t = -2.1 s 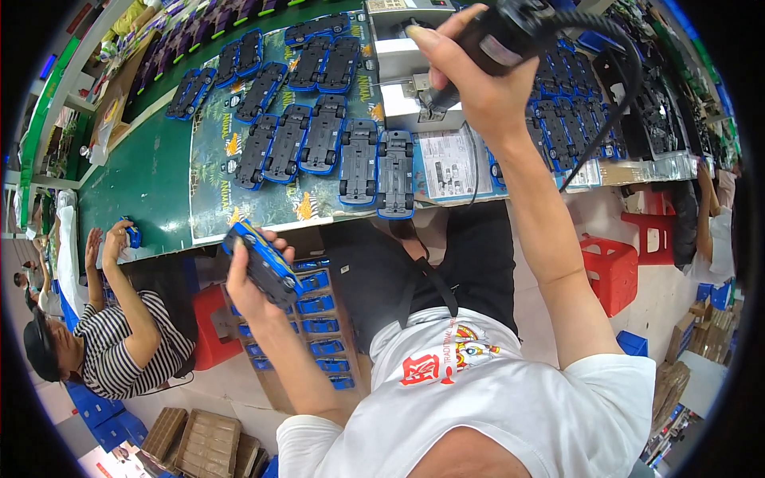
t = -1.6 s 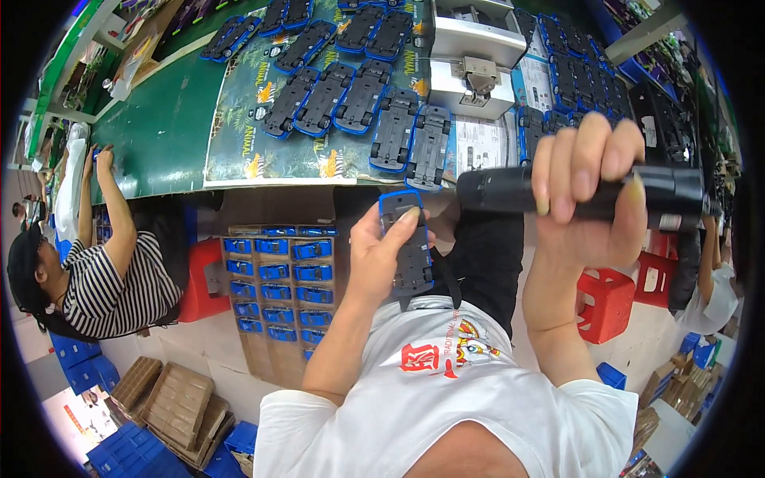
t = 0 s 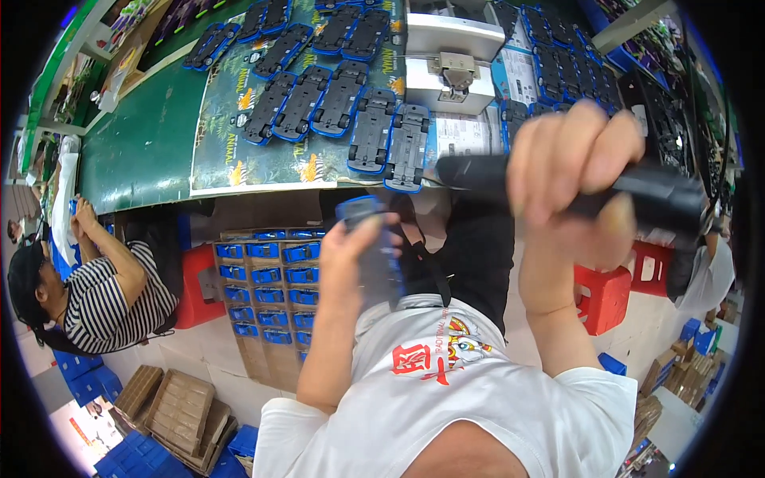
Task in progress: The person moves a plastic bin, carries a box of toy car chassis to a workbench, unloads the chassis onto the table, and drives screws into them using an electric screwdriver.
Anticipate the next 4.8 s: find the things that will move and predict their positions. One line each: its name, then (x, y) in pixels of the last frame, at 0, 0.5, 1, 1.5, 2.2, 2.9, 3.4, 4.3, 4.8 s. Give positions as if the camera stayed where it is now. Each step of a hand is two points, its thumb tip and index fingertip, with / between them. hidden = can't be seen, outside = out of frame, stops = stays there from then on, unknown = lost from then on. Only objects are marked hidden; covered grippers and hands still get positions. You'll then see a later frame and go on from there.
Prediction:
black electric screwdriver: (568, 186) (516, 46) (496, 212) (470, 244) (470, 243) (529, 235) (569, 198) (584, 189) (595, 85)
blue toy car with black chassis: (372, 251) (324, 246) (319, 233) (333, 232) (354, 231) (282, 203) (166, 149) (97, 153) (97, 153)
blue toy car with black chassis: (204, 47) (204, 47) (204, 47) (204, 47) (204, 47) (204, 47) (204, 47) (195, 62) (195, 172)
left hand: (372, 228)/(375, 209) (339, 258)/(326, 215) (339, 236)/(317, 202) (357, 232)/(329, 198) (368, 215)/(358, 194) (263, 197)/(286, 171) (156, 154)/(164, 129) (207, 54)/(207, 64) (182, 161)/(190, 146)
right hand: (609, 215)/(592, 178) (463, 1)/(480, 18) (564, 210)/(525, 180) (452, 271)/(441, 226) (410, 312)/(424, 269) (563, 285)/(555, 232) (600, 216)/(585, 185) (610, 190)/(602, 177) (564, 54)/(569, 52)

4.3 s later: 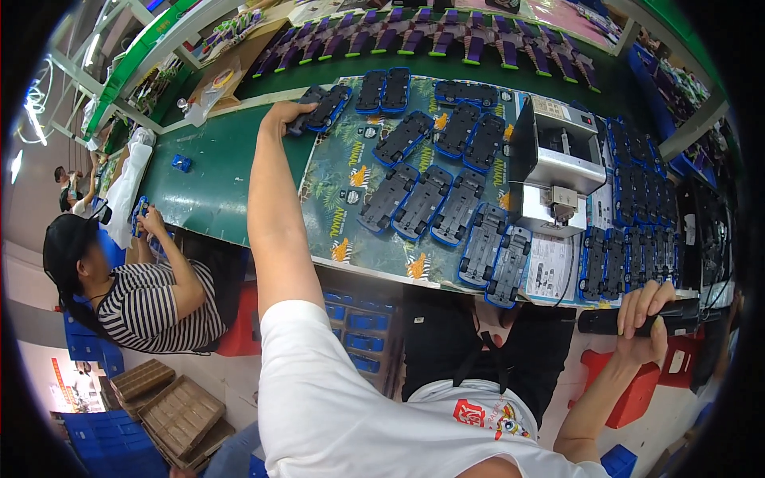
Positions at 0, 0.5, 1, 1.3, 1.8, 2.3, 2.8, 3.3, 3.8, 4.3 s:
black electric screwdriver: (639, 320) (669, 254) (610, 166) (646, 269) (615, 360) (598, 356) (597, 352) (637, 217) (623, 275) (576, 375)
blue toy car with black chassis: (306, 109) (320, 243) (461, 349) (487, 356) (495, 360) (502, 365) (503, 363) (442, 361) (440, 344) (458, 349)
left hand: (317, 102)/(314, 112) (294, 218)/(301, 202) (453, 328)/(461, 307) (493, 341)/(495, 316) (505, 345)/(508, 326) (513, 353)/(514, 333) (509, 350)/(509, 331) (434, 364)/(430, 316) (433, 327)/(421, 290) (460, 325)/(444, 290)
right hand: (658, 324)/(654, 310) (657, 229)/(659, 225) (564, 167)/(576, 181) (645, 241)/(637, 241) (616, 362)/(614, 343) (549, 376)/(568, 351) (546, 367)/(565, 346) (612, 179)/(621, 189) (634, 248)/(620, 245) (577, 389)/(568, 365)

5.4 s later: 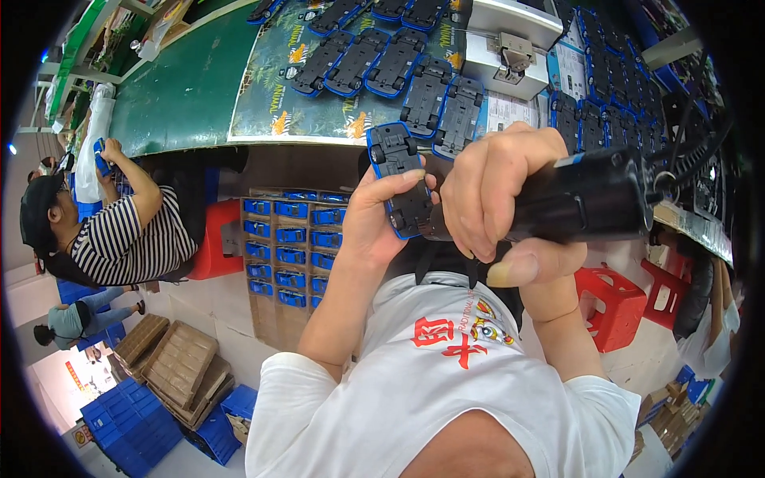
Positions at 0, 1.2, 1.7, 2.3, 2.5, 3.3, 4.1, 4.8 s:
black electric screwdriver: (550, 201) (634, 183) (640, 170) (574, 211) (570, 183) (553, 152) (546, 155) (595, 33)
blue toy car with black chassis: (400, 180) (149, 64) (149, 64) (149, 64) (149, 64) (149, 64) hidden hidden
blue toy car with black chassis: (265, 10) (279, 5) (229, 86) (383, 170) (408, 153) (454, 100) (447, 106) (434, 184)
left hand: (409, 172)/(412, 156) (292, 5)/(274, 12) (236, 74)/(240, 74) (389, 168)/(382, 139) (420, 146)/(402, 116) (472, 98)/(456, 65) (453, 84)/(450, 64) (433, 178)/(435, 157)
right hand: (503, 291)/(500, 229) (661, 211)/(655, 188) (673, 189)/(661, 165) (543, 224)/(556, 198) (510, 187)/(535, 164) (494, 154)/(511, 109) (488, 160)/(506, 130) outside

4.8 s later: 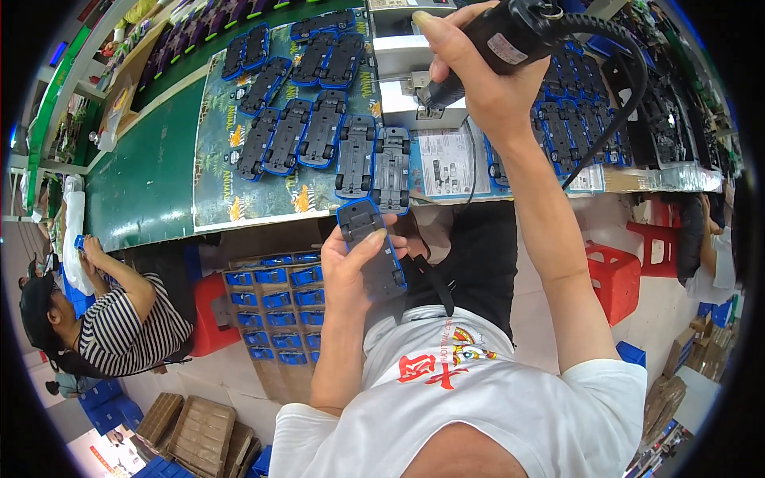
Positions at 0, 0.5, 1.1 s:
black electric screwdriver: (490, 53) (520, 122) (519, 238)
blue toy car with black chassis: (372, 250) (393, 259) (402, 263)
left hand: (378, 236)/(377, 214) (406, 245)/(401, 217) (420, 248)/(411, 221)
right hand: (426, 19)/(445, 28) (536, 74)/(503, 82) (484, 250)/(497, 212)

